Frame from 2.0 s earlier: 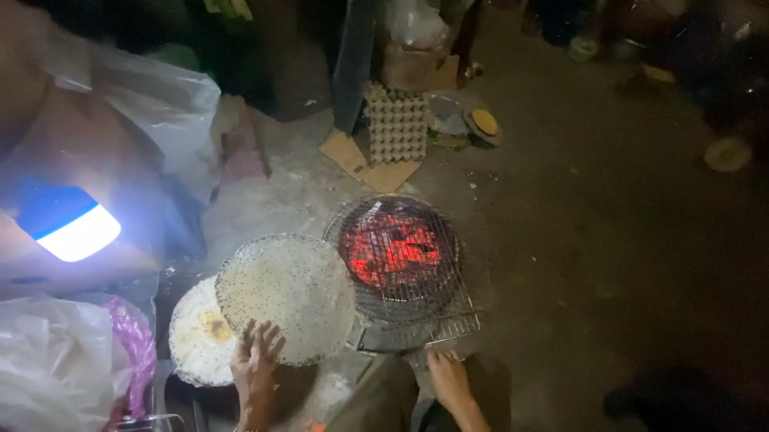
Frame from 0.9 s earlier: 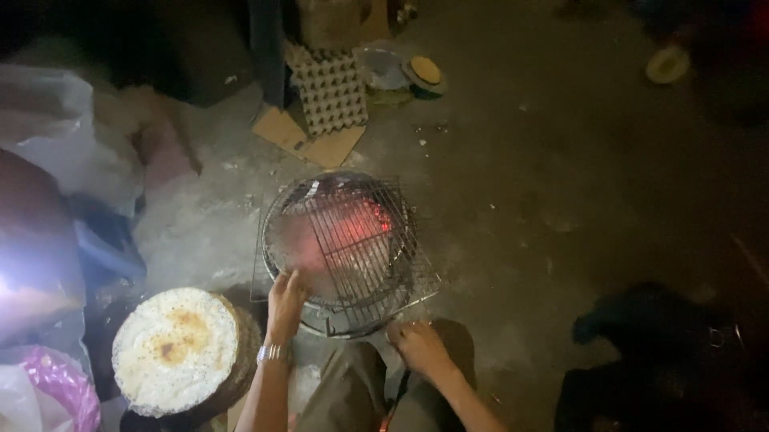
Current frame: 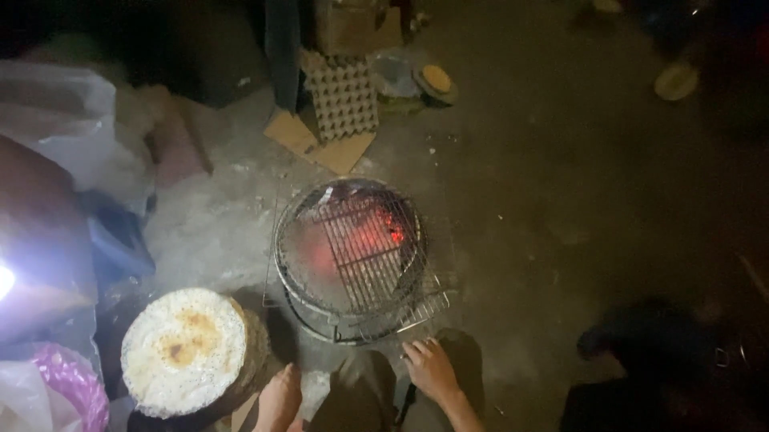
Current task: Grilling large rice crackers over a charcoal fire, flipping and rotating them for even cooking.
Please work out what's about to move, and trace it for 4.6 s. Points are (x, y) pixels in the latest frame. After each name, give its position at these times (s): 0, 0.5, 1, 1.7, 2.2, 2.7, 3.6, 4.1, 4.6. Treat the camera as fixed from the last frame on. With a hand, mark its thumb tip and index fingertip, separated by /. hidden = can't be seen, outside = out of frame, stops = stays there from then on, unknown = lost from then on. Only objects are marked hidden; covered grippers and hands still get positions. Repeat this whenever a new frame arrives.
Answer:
left hand: (294, 380)/(294, 379) (291, 391)/(286, 384) (286, 394)/(283, 392) (302, 365)/(298, 370) (300, 367)/(300, 363) (312, 368)/(309, 353) (330, 315)/(332, 290) stops

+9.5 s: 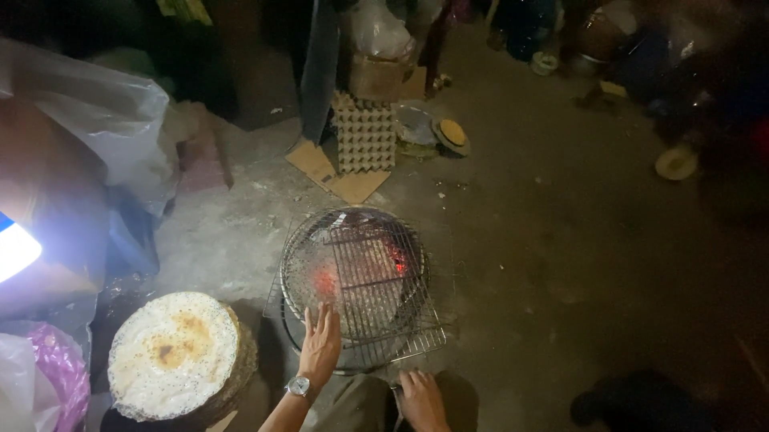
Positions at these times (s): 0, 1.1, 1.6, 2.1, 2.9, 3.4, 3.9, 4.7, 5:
rectangular wire grill rack with handle: (362, 283) (372, 247) (379, 221) (363, 271) (364, 281) stops
left hand: (332, 337)/(333, 310) (334, 316)/(352, 292) (327, 315)/(318, 305) (337, 333)/(341, 326) (332, 360)/(333, 354) (331, 356)/(331, 350) (330, 358)/(328, 346) (332, 341)/(328, 314) (337, 337)/(331, 304)
right hand: (403, 386)/(402, 375) (435, 278)/(444, 252) (440, 236)/(448, 212) (396, 379)/(396, 347) (396, 378)/(400, 352) (401, 379)/(402, 350) stops

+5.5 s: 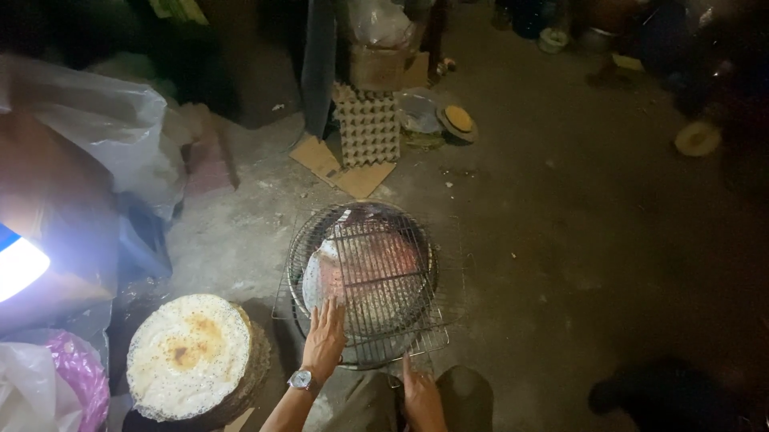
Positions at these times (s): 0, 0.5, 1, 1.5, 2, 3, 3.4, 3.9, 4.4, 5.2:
rectangular wire grill rack with handle: (369, 281) (369, 282) (369, 283) (369, 282) (366, 260) (367, 262) (372, 277) stops
left hand: (339, 336)/(339, 303) (342, 336)/(341, 303) (343, 335)/(341, 302) (342, 335)/(341, 303) (348, 293)/(354, 282) (309, 292)/(306, 281) (300, 290)/(296, 281) (305, 362)/(304, 355) (305, 366)/(306, 360) (296, 373)/(295, 370)
right hand: (409, 383)/(407, 353) (410, 388)/(407, 354) (409, 384)/(408, 355) (411, 381)/(409, 355) (430, 313)/(444, 282) (415, 345)/(425, 316) (415, 378)/(413, 347) stops

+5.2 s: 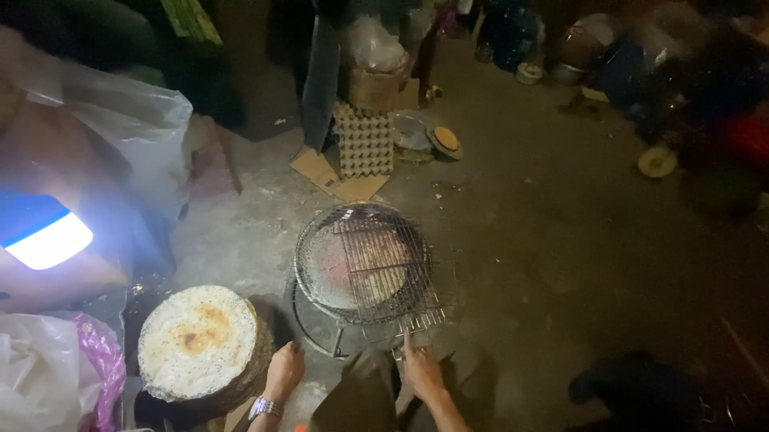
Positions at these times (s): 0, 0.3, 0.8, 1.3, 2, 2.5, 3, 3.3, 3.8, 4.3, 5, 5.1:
large round sesame rice cracker: (357, 266) (357, 266) (357, 266) (357, 266) (357, 266) (357, 266) (357, 266) (357, 266) (363, 256) (382, 266) (367, 262) (366, 263)
rectangular wire grill rack with handle: (373, 270) (373, 267) (372, 268) (371, 268) (371, 271) (371, 271) (370, 272) (370, 273) (377, 250) (396, 188) (370, 243) (368, 252)
left hand: (301, 353)/(299, 351) (304, 350)/(302, 346) (328, 336)/(321, 318) (341, 323)/(333, 296) (340, 317)/(334, 293) (335, 317)/(334, 290) (335, 315)/(335, 287) (330, 315)/(335, 287) (332, 284)/(349, 259) (336, 248)/(331, 245) (364, 321)/(363, 319) (356, 321)/(362, 318)
right hand: (410, 360)/(408, 329) (407, 360)/(409, 329) (410, 363)/(410, 333) (410, 364)/(411, 332) (410, 364)/(411, 334) (410, 366)/(412, 335) (407, 366)/(409, 338) (407, 366)/(409, 340) (414, 337)/(427, 306) (465, 196)/(479, 170) (402, 333)/(407, 299) (397, 351)/(399, 319)

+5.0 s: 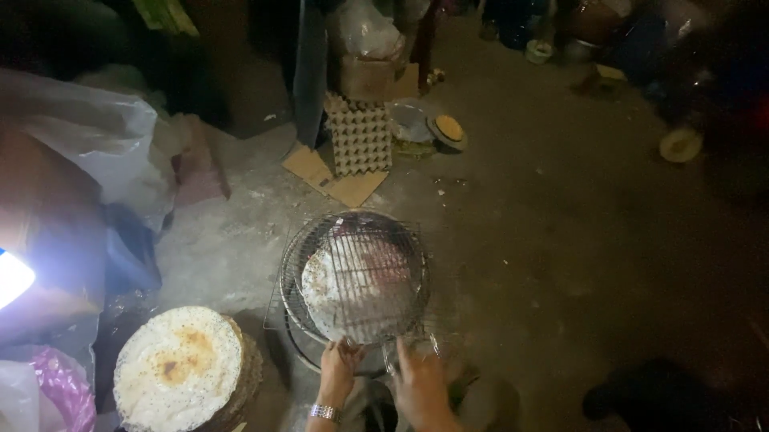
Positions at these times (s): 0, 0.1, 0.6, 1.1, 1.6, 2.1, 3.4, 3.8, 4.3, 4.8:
rectangular wire grill rack with handle: (358, 271) (358, 279) (366, 290) stops
left hand: (357, 353)/(356, 351) (348, 352)/(355, 349) (332, 364)/(341, 365) (334, 361)/(339, 356) (332, 364)/(337, 360) (332, 364)/(331, 355) (339, 366)/(329, 329) stops
right hand: (396, 373)/(401, 335) (392, 389)/(393, 355) (403, 395)/(403, 365) (403, 395)/(400, 364) (403, 396)/(402, 367) (403, 395)/(403, 364) (399, 402)/(401, 369) stops

